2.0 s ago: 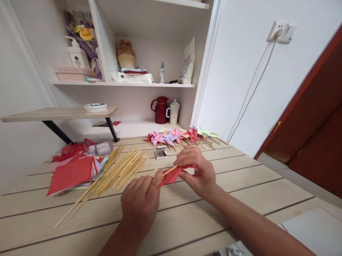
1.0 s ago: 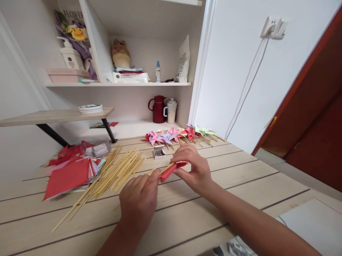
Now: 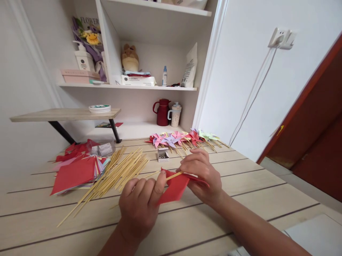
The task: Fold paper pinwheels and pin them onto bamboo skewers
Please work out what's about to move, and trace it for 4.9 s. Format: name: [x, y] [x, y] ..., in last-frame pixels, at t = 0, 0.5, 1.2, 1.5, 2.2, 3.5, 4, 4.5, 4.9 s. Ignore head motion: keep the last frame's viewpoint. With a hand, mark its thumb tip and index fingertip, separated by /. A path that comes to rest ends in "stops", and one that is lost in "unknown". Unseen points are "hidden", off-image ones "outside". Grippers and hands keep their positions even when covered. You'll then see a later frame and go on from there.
red paper pinwheel on bamboo skewer: [177, 184] [161, 161] [171, 168] [173, 170] [174, 171] [171, 171] [167, 164] [170, 169] [168, 167]
left hand: [161, 184]/[166, 173] [159, 169]/[157, 183] [155, 175]/[161, 171] [156, 174]/[160, 170] [156, 176]/[160, 170] [158, 176]/[162, 180] [160, 175]/[158, 190] [161, 178]/[164, 182] [158, 176]/[161, 179]
right hand: [181, 174]/[179, 171] [184, 152]/[181, 140] [170, 170]/[176, 149] [175, 172]/[177, 159] [177, 170]/[176, 159] [176, 169]/[179, 152] [174, 168]/[176, 145] [172, 168]/[173, 160] [172, 168]/[172, 167]

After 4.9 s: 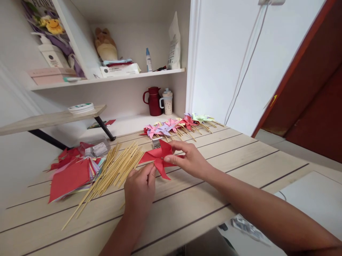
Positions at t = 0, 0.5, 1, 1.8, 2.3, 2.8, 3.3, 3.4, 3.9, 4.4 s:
red paper pinwheel on bamboo skewer: [161, 157] [161, 158] [161, 160] [167, 163] [141, 148] [139, 144] [148, 133] [150, 136] [148, 135] [142, 143]
left hand: [152, 167]/[156, 170] [154, 167]/[158, 169] [155, 169]/[157, 170] [152, 168]/[154, 165] [142, 158]/[148, 160] [145, 151]/[146, 152] [156, 140]/[156, 143] [157, 142]/[158, 144] [138, 137]/[135, 136] [143, 141]/[142, 143]
right hand: [163, 158]/[164, 156] [164, 158]/[162, 156] [167, 156]/[163, 158] [168, 156]/[165, 139] [170, 143]/[171, 134] [152, 174]/[150, 174] [158, 160]/[159, 165] [156, 159]/[157, 165] [162, 152]/[163, 162] [157, 160]/[159, 169]

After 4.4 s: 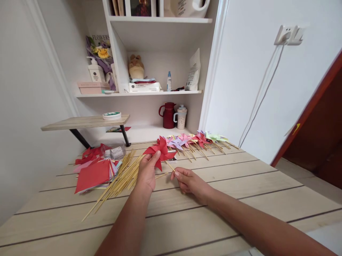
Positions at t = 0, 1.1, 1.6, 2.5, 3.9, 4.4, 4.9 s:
red paper pinwheel on bamboo skewer: [161, 152] [176, 139] [167, 146] [184, 143] [182, 143] [194, 149] [203, 153]
left hand: [163, 151]/[160, 153] [165, 151]/[168, 154] [186, 160]/[185, 161] [162, 157]/[165, 151] [171, 159]/[174, 156] [177, 162]/[180, 161] [178, 163]/[181, 161]
right hand: [173, 171]/[173, 180] [181, 160]/[178, 168] [176, 164]/[173, 175] [203, 145]/[198, 148] [202, 148]/[205, 135] [200, 154]/[208, 132] [206, 151]/[207, 145]

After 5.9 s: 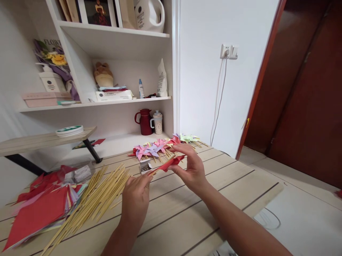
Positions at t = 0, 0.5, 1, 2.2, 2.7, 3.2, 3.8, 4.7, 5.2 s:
red paper pinwheel on bamboo skewer: [170, 164] [167, 161] [173, 169] [176, 168] [165, 159] [135, 152] [133, 154] [128, 154] [128, 154]
left hand: [149, 178]/[156, 173] [149, 177]/[154, 172] [145, 179]/[152, 173] [146, 180]/[151, 173] [146, 178]/[151, 171] [139, 170]/[145, 171] stops
right hand: [168, 165]/[173, 149] [166, 165]/[171, 147] [175, 163]/[175, 162] [176, 163]/[175, 164] [169, 166]/[175, 148] [169, 154]/[166, 157] [143, 189]/[143, 189] [143, 201]/[146, 194] [143, 196]/[147, 193]

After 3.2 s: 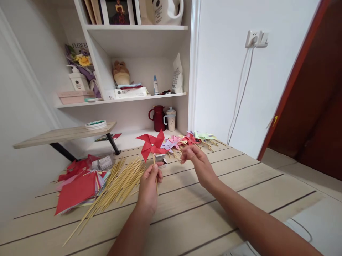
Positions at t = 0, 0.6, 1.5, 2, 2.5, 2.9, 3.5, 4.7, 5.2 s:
red paper pinwheel on bamboo skewer: [152, 145] [150, 147] [146, 147] [145, 147] [149, 144] [145, 145] [161, 131] [178, 137] [178, 138]
left hand: [158, 162]/[162, 164] [159, 163]/[162, 164] [157, 162]/[160, 163] [158, 162]/[161, 162] [161, 166]/[164, 167] [161, 167]/[162, 169] [170, 173]/[171, 172] [171, 178]/[173, 184] [172, 179]/[173, 185]
right hand: [187, 149]/[183, 152] [161, 180]/[160, 180] [161, 191]/[163, 185] [161, 186]/[164, 184] [162, 183]/[164, 182] [160, 184]/[164, 179] [171, 167]/[175, 167] [191, 156]/[191, 159] [190, 157]/[192, 159]

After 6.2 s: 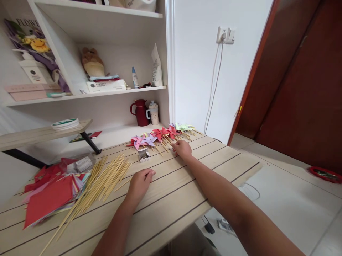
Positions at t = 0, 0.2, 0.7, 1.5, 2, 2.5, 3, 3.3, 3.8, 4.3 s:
red square paper sheet: [50, 199] [50, 199] [50, 199] [50, 199] [50, 199] [54, 196] [50, 195] [47, 195] [42, 194] [49, 196]
left hand: [155, 172]/[154, 180] [155, 172]/[154, 180] [154, 172]/[154, 181] [111, 167]/[117, 166] [64, 198]/[65, 189] [69, 197]/[66, 187] unknown
right hand: [171, 145]/[174, 150] [174, 141]/[174, 148] [178, 137]/[176, 145] [150, 172]/[159, 176] [151, 173]/[157, 177] stops

